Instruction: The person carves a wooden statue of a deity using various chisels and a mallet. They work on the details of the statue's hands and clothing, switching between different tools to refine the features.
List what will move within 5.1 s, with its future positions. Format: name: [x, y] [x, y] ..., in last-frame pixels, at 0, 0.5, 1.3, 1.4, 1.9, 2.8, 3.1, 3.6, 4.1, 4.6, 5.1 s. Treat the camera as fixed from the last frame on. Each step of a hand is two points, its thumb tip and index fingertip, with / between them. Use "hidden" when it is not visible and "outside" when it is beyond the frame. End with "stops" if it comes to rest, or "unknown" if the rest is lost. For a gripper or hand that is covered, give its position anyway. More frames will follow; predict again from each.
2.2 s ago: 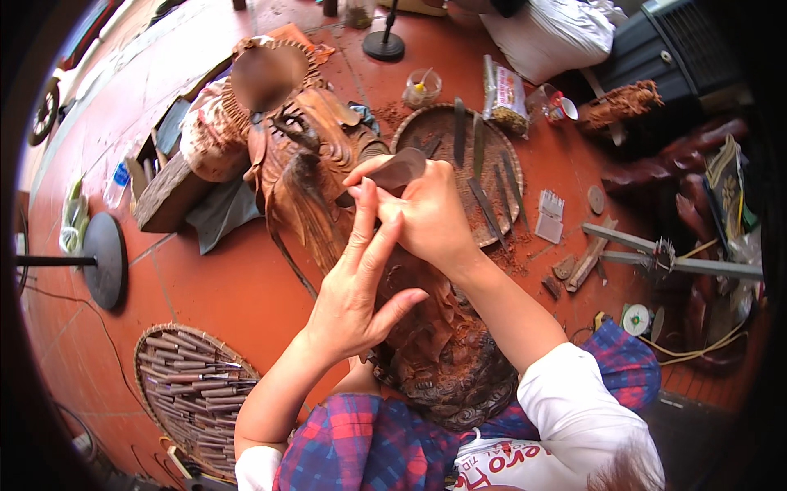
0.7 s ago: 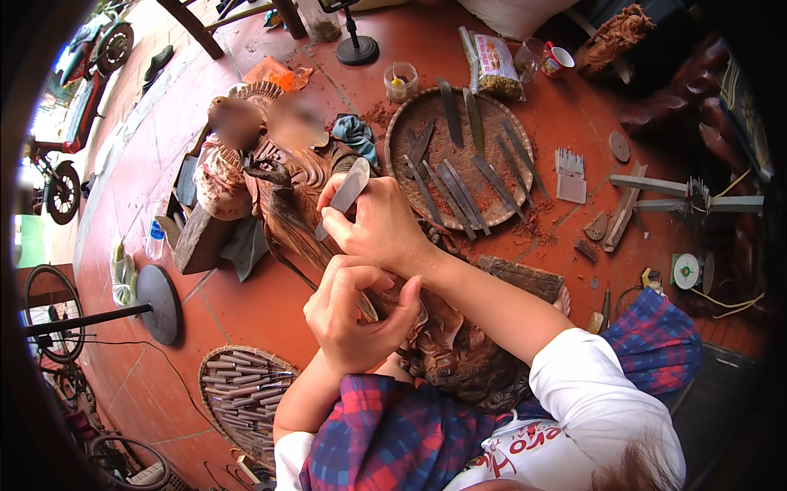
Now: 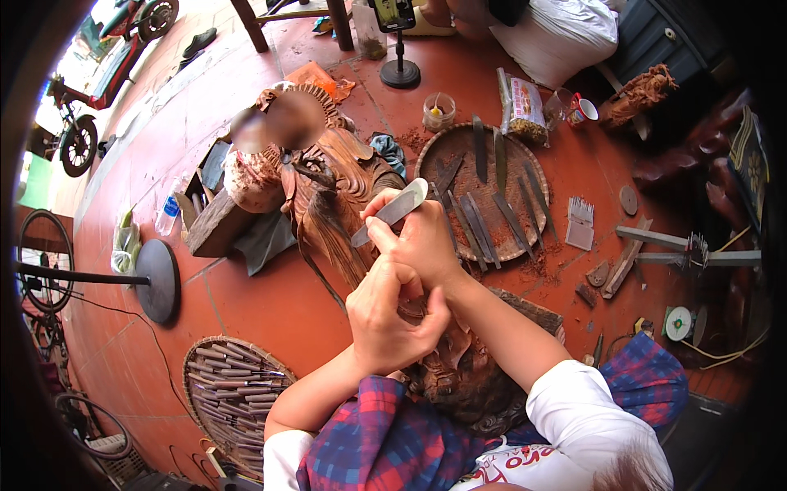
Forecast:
flat steel scraper blade: [393, 210] [421, 214] [396, 225] [395, 221] [392, 225] [397, 227] [394, 227] [409, 237] [397, 239] [413, 257] [411, 211]
left hand: [434, 285]/[412, 289] [427, 297]/[406, 267] [453, 315]/[410, 241] [452, 315]/[412, 236] [450, 322]/[408, 237] [446, 319]/[408, 235] [439, 321]/[403, 239] [446, 336]/[427, 255] [437, 338]/[416, 257] [379, 298]/[376, 282] [393, 289]/[389, 270]
right hand: [372, 220]/[373, 219] [396, 210]/[387, 205] [381, 226]/[372, 219] [379, 222]/[372, 216] [375, 221]/[371, 219] [383, 233]/[375, 221] [378, 233]/[372, 222] [393, 238]/[387, 222] [381, 235]/[374, 225] [391, 260]/[401, 245] [401, 218]/[397, 203]

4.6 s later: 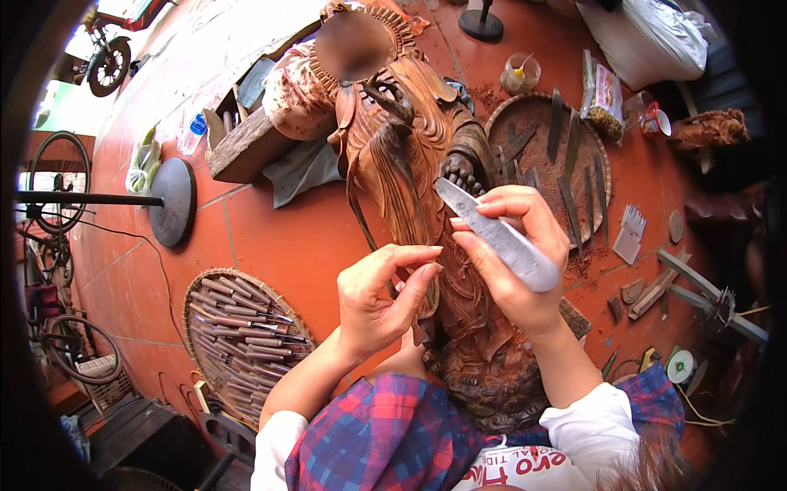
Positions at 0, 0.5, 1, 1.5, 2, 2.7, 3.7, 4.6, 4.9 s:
flat steel scraper blade: [494, 233] [500, 176] [494, 204] [462, 216] [463, 199] [456, 206] [500, 153] [485, 131] [480, 127]
left hand: [434, 270]/[435, 250] [456, 265]/[457, 240] [467, 252]/[480, 238] [440, 205]/[480, 197] [437, 184]/[478, 169] [438, 182]/[479, 171] [493, 290]/[488, 209] [512, 243]/[504, 142] [510, 241]/[492, 135]
right hand: [466, 229]/[484, 215] [486, 181]/[487, 161] [525, 208]/[514, 202] [453, 211]/[449, 182] [451, 201]/[442, 173] [455, 198]/[441, 171] [467, 146]/[476, 148] [442, 151]/[427, 133] [437, 144]/[430, 129]

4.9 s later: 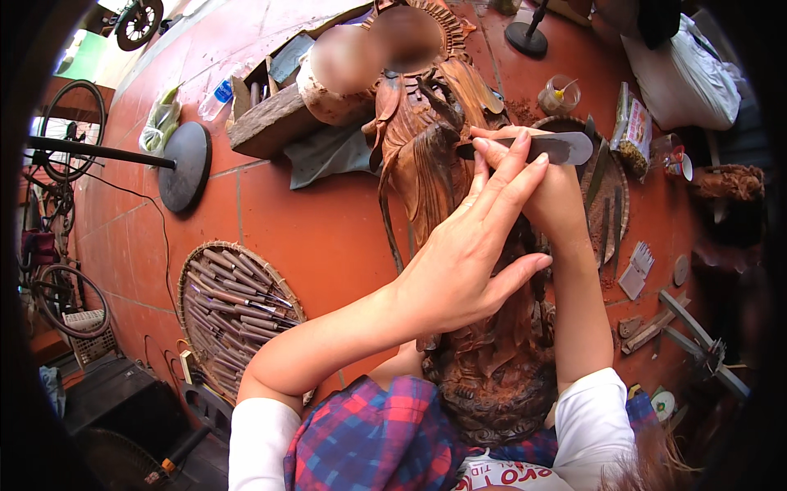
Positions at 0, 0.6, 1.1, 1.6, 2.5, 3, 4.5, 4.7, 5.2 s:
flat steel scraper blade: [529, 149] [532, 152] [526, 153] [525, 155] [529, 150] [549, 170] [542, 172] stops
left hand: [537, 266]/[543, 161] [540, 266]/[537, 154] [540, 268]/[530, 153] [538, 267]/[524, 150] [532, 261]/[521, 145] [466, 228]/[448, 151] [397, 238]/[397, 210] [378, 280]/[381, 277] [399, 293]/[398, 289]
right hand: [481, 155]/[475, 139] [479, 154]/[473, 138] [480, 153]/[480, 139] [480, 160]/[475, 144] [481, 153]/[474, 142] [520, 133]/[507, 133] [510, 138]/[497, 137] stops

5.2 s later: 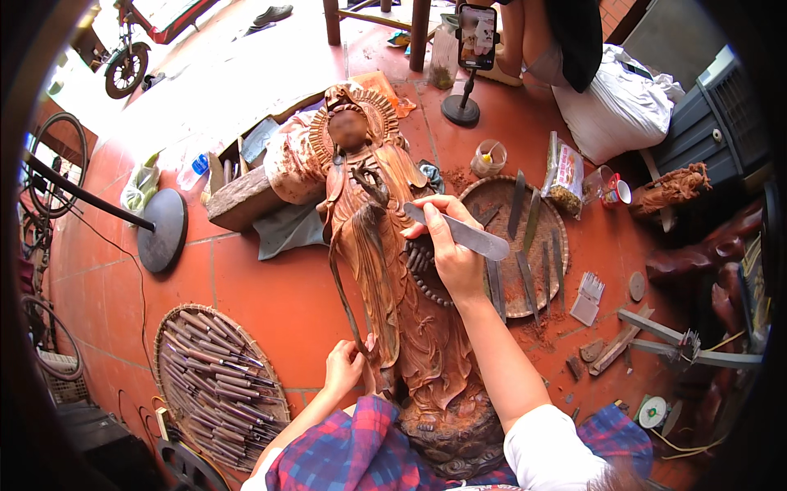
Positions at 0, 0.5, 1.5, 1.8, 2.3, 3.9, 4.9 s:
left hand: [360, 352]/[359, 348] [356, 350]/[351, 350] [346, 348]/[343, 344] [348, 347]/[346, 344] [350, 349]/[348, 346] [351, 349]/[351, 342] [349, 343]/[350, 337]

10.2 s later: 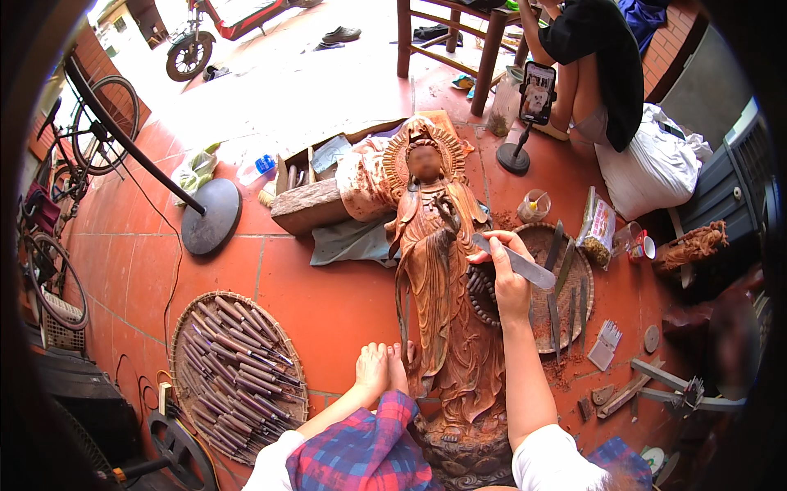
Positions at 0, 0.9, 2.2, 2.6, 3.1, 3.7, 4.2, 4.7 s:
flat steel scraper blade: [514, 261] [515, 262] [513, 262] [513, 266] [504, 273] [490, 269] [486, 273] [482, 273]
left hand: [386, 360]/[382, 353] [390, 359]/[386, 351] [382, 363]/[381, 356] [382, 351]/[381, 348] [467, 284]/[488, 284] [480, 270]/[501, 268] [474, 263]/[498, 261] [473, 265]/[495, 262]
right hand: [493, 239]/[485, 238] [495, 241]/[486, 238] [491, 240]/[483, 238] [482, 242]/[490, 235] [483, 258]/[482, 238] [480, 268]/[479, 248] [476, 272]/[473, 252] [474, 271]/[470, 252]

